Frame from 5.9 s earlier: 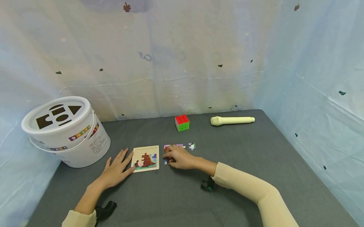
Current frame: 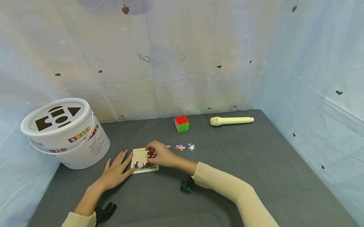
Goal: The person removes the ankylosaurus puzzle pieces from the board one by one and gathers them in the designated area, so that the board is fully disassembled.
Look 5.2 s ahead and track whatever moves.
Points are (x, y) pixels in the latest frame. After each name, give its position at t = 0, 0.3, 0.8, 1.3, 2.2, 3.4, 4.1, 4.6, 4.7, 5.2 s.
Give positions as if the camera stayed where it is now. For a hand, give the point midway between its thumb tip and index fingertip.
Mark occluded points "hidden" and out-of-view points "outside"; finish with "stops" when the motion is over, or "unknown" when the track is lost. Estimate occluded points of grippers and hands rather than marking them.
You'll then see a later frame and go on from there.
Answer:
reddish-brown puzzle piece: (151, 154) (159, 154) (174, 155) (179, 154) (180, 160) stops
right hand: (144, 156) (153, 156) (168, 155) (173, 155) (176, 157) (175, 159) (173, 159) (157, 157) (154, 158) (146, 160)

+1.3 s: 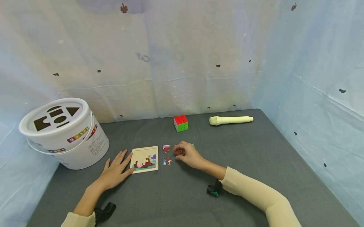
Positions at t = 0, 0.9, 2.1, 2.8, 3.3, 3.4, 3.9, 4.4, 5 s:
reddish-brown puzzle piece: (178, 153) (180, 159) stops
right hand: (172, 155) (175, 156) (174, 158) (173, 159) (156, 157) (153, 157) (146, 159) stops

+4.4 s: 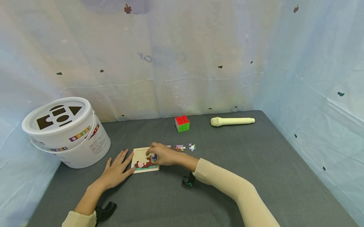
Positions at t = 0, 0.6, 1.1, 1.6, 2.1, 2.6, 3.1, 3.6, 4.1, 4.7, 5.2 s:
purple, blue and orange puzzle piece: (154, 158) (153, 158) (153, 158) (153, 157) (153, 156) (164, 155) (187, 156) (192, 159) stops
right hand: (147, 160) (147, 160) (148, 162) (148, 160) (150, 157) (161, 154) (182, 154) (188, 157) stops

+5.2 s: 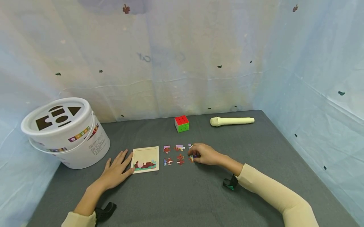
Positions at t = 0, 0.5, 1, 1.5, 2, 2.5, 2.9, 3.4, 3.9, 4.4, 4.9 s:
teal, brown and pink corner puzzle piece: (137, 166) (137, 166) (137, 166) (137, 166) (136, 166) (137, 166) (137, 166) (136, 167) (136, 167) (137, 166) (147, 162)
right hand: (188, 158) (187, 158) (165, 156) (136, 162) (131, 164) (133, 164) (133, 165) (133, 164) (132, 164) (133, 164) (143, 161)

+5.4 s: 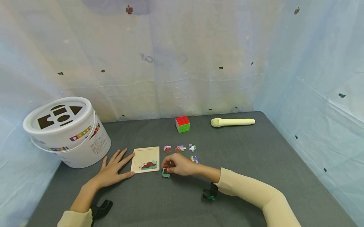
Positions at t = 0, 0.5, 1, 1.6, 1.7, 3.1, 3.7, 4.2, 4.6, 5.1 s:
right hand: (162, 171) (164, 174) (162, 177) (162, 176) (162, 176) (142, 167) (137, 166) (137, 168) (138, 170) (137, 171)

